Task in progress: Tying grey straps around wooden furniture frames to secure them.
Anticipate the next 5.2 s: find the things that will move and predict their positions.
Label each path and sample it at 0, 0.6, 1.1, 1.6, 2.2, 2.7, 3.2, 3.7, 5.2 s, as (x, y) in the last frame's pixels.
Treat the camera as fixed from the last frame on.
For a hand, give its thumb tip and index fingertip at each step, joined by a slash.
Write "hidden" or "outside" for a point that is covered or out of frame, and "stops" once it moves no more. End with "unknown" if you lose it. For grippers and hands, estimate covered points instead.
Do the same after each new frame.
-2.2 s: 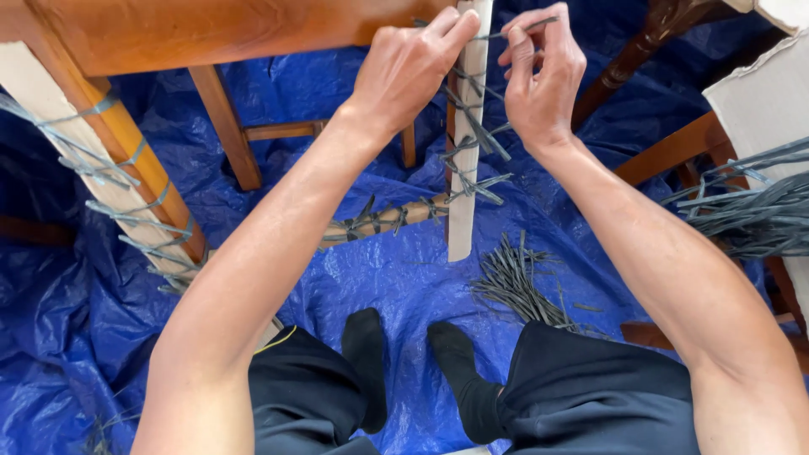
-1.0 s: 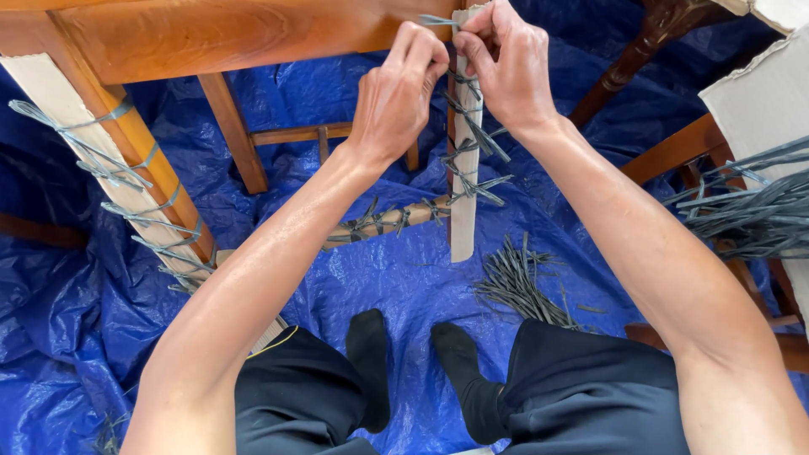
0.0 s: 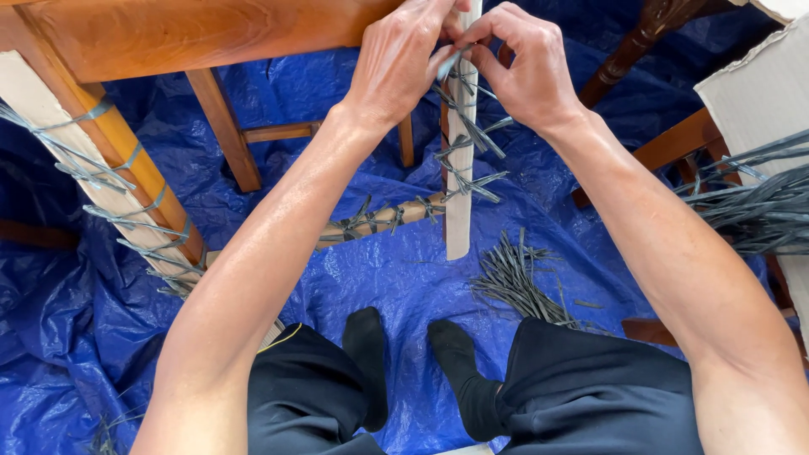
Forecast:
grey strap: (455, 53) (465, 36) (464, 40) (468, 43) hidden hidden hidden hidden hidden
grey strap: hidden hidden hidden hidden hidden hidden hidden (551, 228) (494, 194)
left hand: (455, 44)/(460, 4) (455, 36)/outside (452, 35)/(454, 22) (432, 27)/(438, 11) outside outside outside outside (433, 211)/(440, 207)
right hand: (467, 52)/(468, 44) (476, 37)/(483, 32) (476, 43)/(490, 43) (496, 55)/(511, 47) (535, 259)/(540, 255) (536, 273)/(539, 270) (542, 262)/(542, 261) (565, 251)/(563, 252) (517, 208)/(515, 208)

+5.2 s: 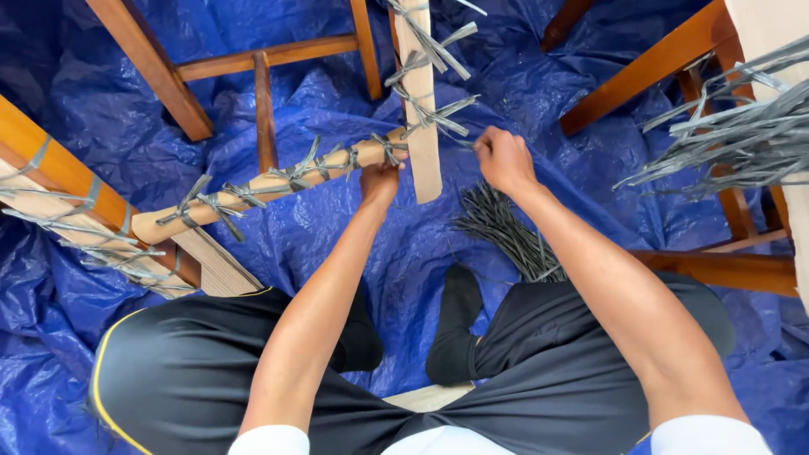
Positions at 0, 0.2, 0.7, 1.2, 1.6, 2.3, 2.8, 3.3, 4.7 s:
grey strap: (458, 143) (448, 146) (448, 145) (449, 145) (449, 151) (449, 166) (439, 171) (425, 176) (426, 176)
left hand: (394, 165)/(402, 160) (413, 143)/(419, 146) (421, 138)/(423, 130) (390, 174)/(388, 171) (391, 173)/(386, 167) (401, 179)/(404, 175) (409, 186)/(409, 177) (420, 210)/(418, 201) (417, 170)/(410, 170)
right hand: (481, 158)/(479, 158) (455, 135)/(453, 135) (444, 135)/(444, 131) (466, 124)/(469, 129) (444, 136)/(443, 132) (475, 179)/(475, 174) (475, 180)/(446, 162) (440, 176)/(435, 168) (434, 183)/(429, 174)

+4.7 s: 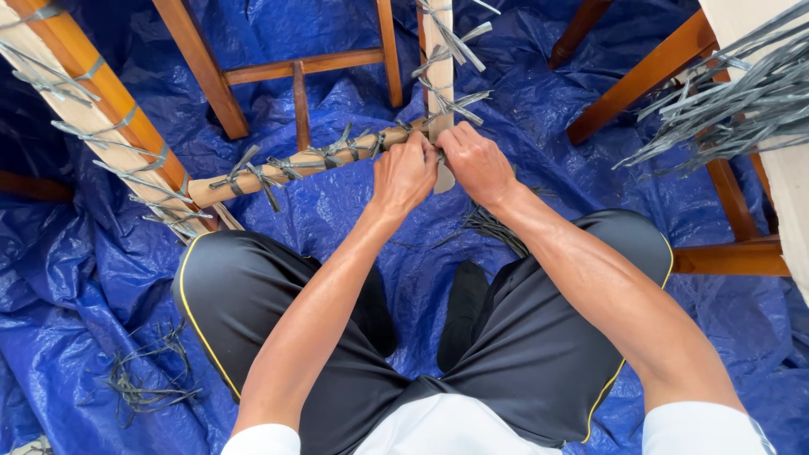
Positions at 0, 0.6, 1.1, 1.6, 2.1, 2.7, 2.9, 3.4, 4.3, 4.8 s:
grey strap: (439, 152) (434, 150) (441, 145) (442, 148) (439, 146) (436, 142) (437, 136) (436, 136) (440, 139) (442, 136)
left hand: (430, 147)/(424, 149) (418, 151)/(420, 156) (409, 147)/(412, 139) (414, 146)/(416, 139) (419, 164)/(418, 164) (432, 141)/(429, 137) (428, 132)/(427, 129) (430, 138)/(435, 131) (432, 137)/(437, 127) (430, 134)/(428, 133)
right hand: (445, 158)/(441, 147) (442, 155)/(443, 152) (461, 151)/(466, 147) (455, 155)/(461, 153) (443, 143)/(447, 138) (438, 143)/(437, 139) (439, 137)/(439, 137) (438, 139)/(441, 137) (445, 142)/(448, 133) (451, 146)/(456, 142)

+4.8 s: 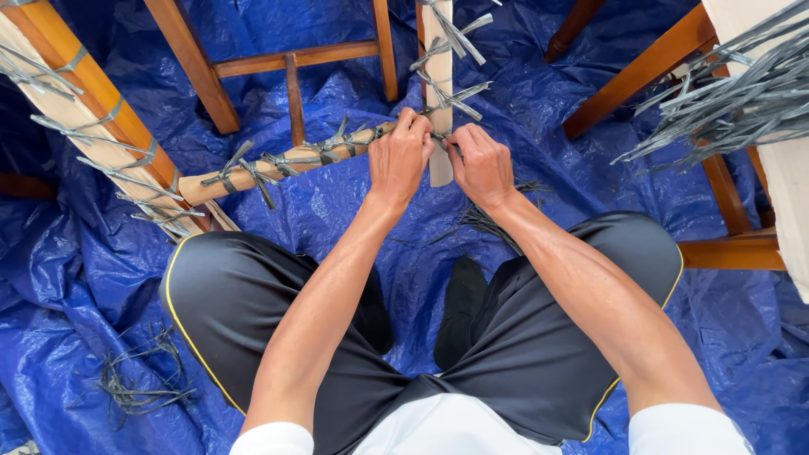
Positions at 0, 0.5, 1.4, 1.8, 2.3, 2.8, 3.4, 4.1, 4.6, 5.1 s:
grey strap: hidden hidden hidden (464, 232) (419, 211) (419, 192) (420, 161) (437, 182) (439, 167) (440, 174)
left hand: (427, 133)/(425, 132) (426, 142)/(424, 138) (403, 262)/(408, 252) (449, 238)/(457, 230) (404, 188)/(408, 182) (413, 162)/(414, 154) (417, 162)/(414, 161) (439, 185)/(446, 172) (434, 173)/(430, 166) (450, 202)/(445, 199)
right hand: (448, 146)/(453, 142) (465, 157)/(470, 147) (486, 241)/(488, 231) (468, 227)/(466, 230) (515, 157)/(507, 167) (457, 169)/(449, 163) (471, 179)/(465, 189) (448, 189)/(449, 183) (450, 168)/(448, 162) (449, 171)/(443, 163)

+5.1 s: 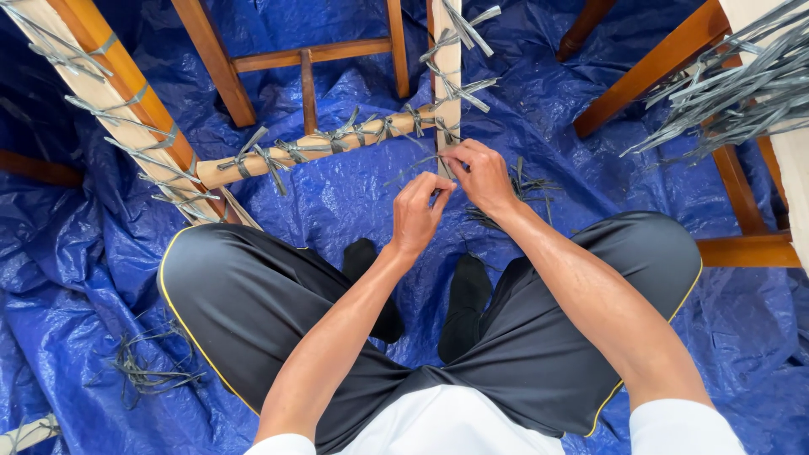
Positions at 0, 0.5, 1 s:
left hand: (449, 188)/(444, 185) (432, 154)/(441, 142) (440, 150)/(436, 159)

